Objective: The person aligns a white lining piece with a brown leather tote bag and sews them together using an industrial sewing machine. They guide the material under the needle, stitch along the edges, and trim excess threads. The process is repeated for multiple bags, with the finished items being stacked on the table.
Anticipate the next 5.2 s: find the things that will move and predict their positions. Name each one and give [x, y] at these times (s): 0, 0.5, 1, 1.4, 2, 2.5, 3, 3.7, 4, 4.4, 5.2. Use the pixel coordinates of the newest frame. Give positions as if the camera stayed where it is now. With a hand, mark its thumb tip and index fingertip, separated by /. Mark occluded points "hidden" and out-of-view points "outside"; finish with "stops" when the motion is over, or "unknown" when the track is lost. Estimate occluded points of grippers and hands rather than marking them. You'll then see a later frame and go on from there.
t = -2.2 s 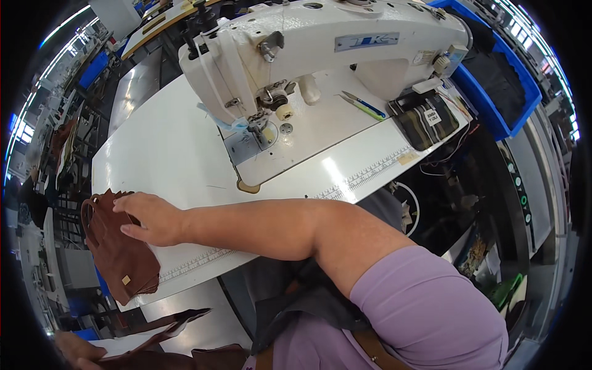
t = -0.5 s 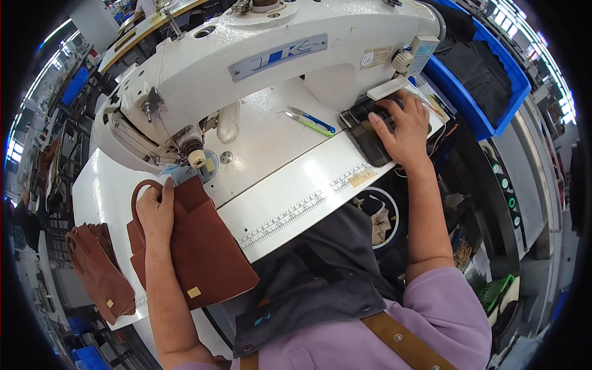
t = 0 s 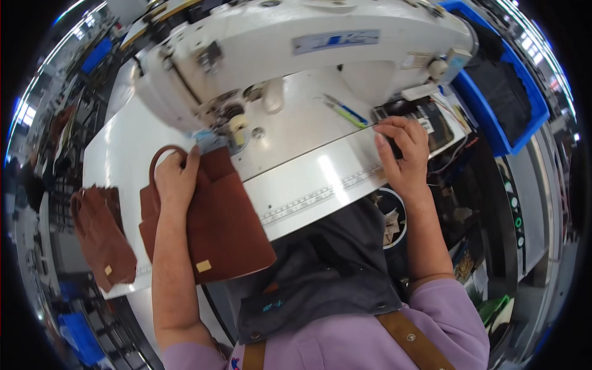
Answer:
brown leather tote bag piece with white lining: [211, 217] [210, 232] [209, 237] [221, 242] [215, 247] [235, 276] [208, 264] [213, 289] [226, 289] [222, 287] [220, 288]
left hand: [197, 147]/[184, 167] [182, 164]/[181, 185] [156, 197]/[166, 204] [180, 217]/[172, 209] [167, 231]/[161, 234] [250, 246]/[236, 232] [164, 216]/[183, 229] [191, 258]/[188, 248] [189, 258]/[185, 262] [188, 264]/[183, 272] [189, 267]/[181, 276]
right hand: [378, 140]/[380, 128] [248, 190]/[244, 188] [249, 222]/[241, 206] [246, 211]/[246, 207] [237, 214]/[241, 215] [221, 217]/[225, 216] [218, 223]/[226, 220] [215, 253]/[214, 246] [212, 255]/[212, 248] [219, 260]/[219, 252] [218, 262]/[224, 258]

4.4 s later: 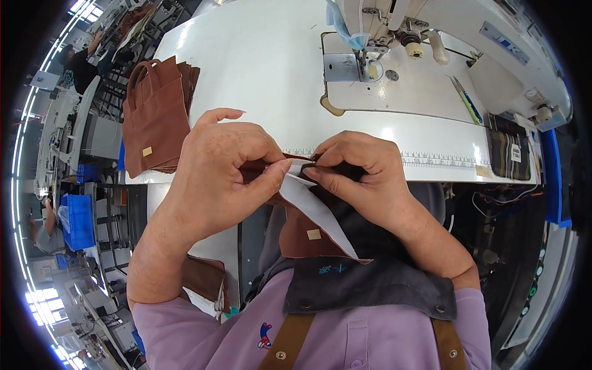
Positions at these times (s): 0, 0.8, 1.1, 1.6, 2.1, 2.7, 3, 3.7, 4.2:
brown leather tote bag piece with white lining: [305, 208] [302, 208] [294, 207] [279, 208] [258, 212] [211, 228] [180, 128] [310, 140] [309, 135]
left hand: [277, 166]/[266, 173] [275, 170]/[261, 177] [268, 163]/[258, 168] [250, 168]/[253, 166] [226, 163]/[228, 151] [181, 185]/[180, 183] [253, 108]/[256, 96] [355, 92]/[357, 91] [352, 95]/[357, 84]
right hand: [314, 176]/[321, 166] [311, 178]/[323, 175] [303, 176]/[315, 172] [282, 173]/[285, 163] [241, 174]/[234, 158] [195, 188]/[195, 178] [276, 128]/[287, 119] [369, 137]/[363, 117] [368, 136]/[362, 117]

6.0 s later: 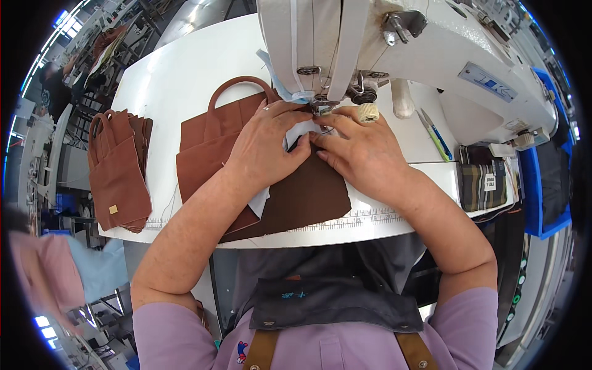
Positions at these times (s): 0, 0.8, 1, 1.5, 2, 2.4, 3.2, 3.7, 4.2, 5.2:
brown leather tote bag piece with white lining: [268, 190] [261, 176] [261, 177] [259, 173] [258, 153] [251, 130] [245, 93] [243, 90] [241, 86] [237, 81]
left hand: [302, 139]/[307, 117] [302, 128]/[307, 111] [303, 126]/[306, 108] [303, 131]/[303, 120] [302, 116]/[303, 108] [296, 99]/[305, 85] [303, 136]/[310, 122] [300, 128]/[307, 118] [299, 120]/[305, 112] [296, 105]/[286, 97]
right hand: [324, 156]/[319, 142] [322, 148]/[318, 132] [323, 147]/[318, 131] [328, 147]/[326, 135] [328, 134]/[327, 119] [332, 132]/[326, 115] [338, 132]/[328, 117] [335, 133]/[329, 123] [370, 81]/[355, 97] [351, 102]/[339, 111]

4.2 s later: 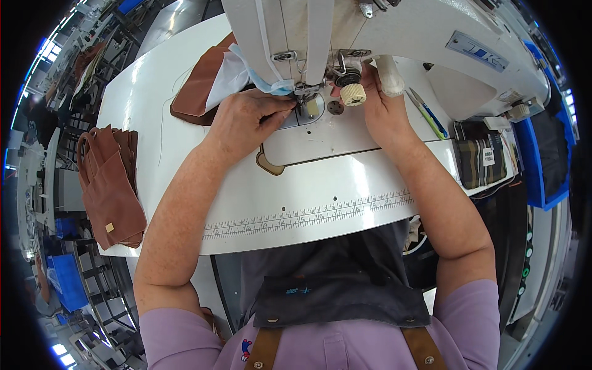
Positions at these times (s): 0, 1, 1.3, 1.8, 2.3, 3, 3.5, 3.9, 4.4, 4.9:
brown leather tote bag piece with white lining: [220, 85] [217, 81] [192, 64] [215, 186] [241, 216] [271, 217] [289, 219] [346, 255] [305, 271] [291, 262]
left hand: [284, 112]/[289, 103] [280, 98]/[268, 91] [243, 65]/[236, 76] [238, 239]/[212, 245] [298, 283]/[262, 275] [233, 198]/[231, 179] [254, 156]/[244, 148] [321, 254]/[318, 249] [287, 247]/[279, 244] [281, 250]/[253, 239]
right hand: [352, 63]/[339, 82] [336, 87]/[324, 99] [341, 83]/[329, 99] [337, 85]/[329, 107] [257, 242]/[262, 191] [356, 269]/[382, 271] [355, 276]/[364, 264] [416, 236]/[417, 227] [324, 258]/[327, 249] [309, 248]/[308, 232]

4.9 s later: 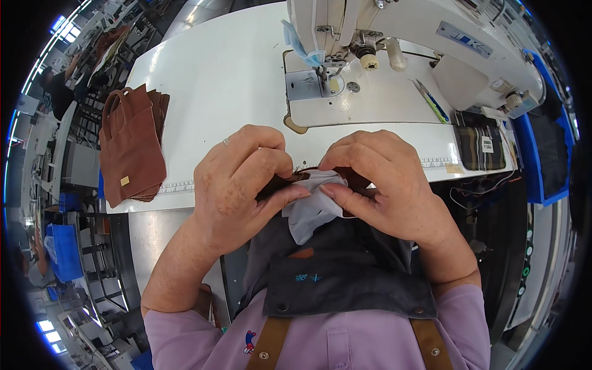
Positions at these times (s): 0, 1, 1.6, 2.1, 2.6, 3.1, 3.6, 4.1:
brown leather tote bag piece with white lining: [313, 199] [308, 193] [305, 198] [302, 206] [301, 210] [303, 213] [315, 200] [337, 176]
left hand: [302, 193]/[282, 169] [297, 187]/[277, 170] [283, 191]/[268, 180] [285, 205]/[277, 197] [287, 208]/[268, 207] [288, 209]/[264, 208] [306, 187]/[299, 173] [324, 105]/[316, 102]
right hand: [330, 187]/[331, 166] [325, 185]/[330, 173] [318, 191]/[327, 181] [318, 202]/[333, 189] [317, 204]/[338, 195] [315, 210]/[339, 196] [337, 185]/[346, 177] [350, 112]/[349, 109]

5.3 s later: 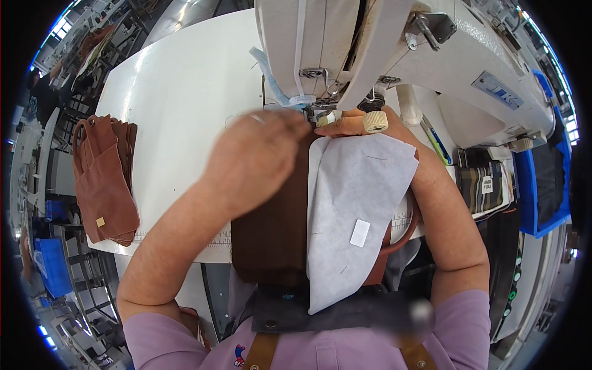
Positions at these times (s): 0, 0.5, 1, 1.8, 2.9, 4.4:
brown leather tote bag piece with white lining: [319, 208] [319, 204] [319, 201] [311, 196] [222, 158] [221, 133]
left hand: [274, 140]/[287, 119] [301, 151]/[307, 129] [302, 148]/[305, 129] [297, 142]/[306, 122] [305, 170]/[310, 129] [285, 138]/[287, 110]
right hand: [336, 147]/[320, 133] [337, 143]/[320, 128] [338, 141]/[320, 124] [336, 138]/[323, 124] [317, 175]/[325, 152] [316, 153]/[320, 127]

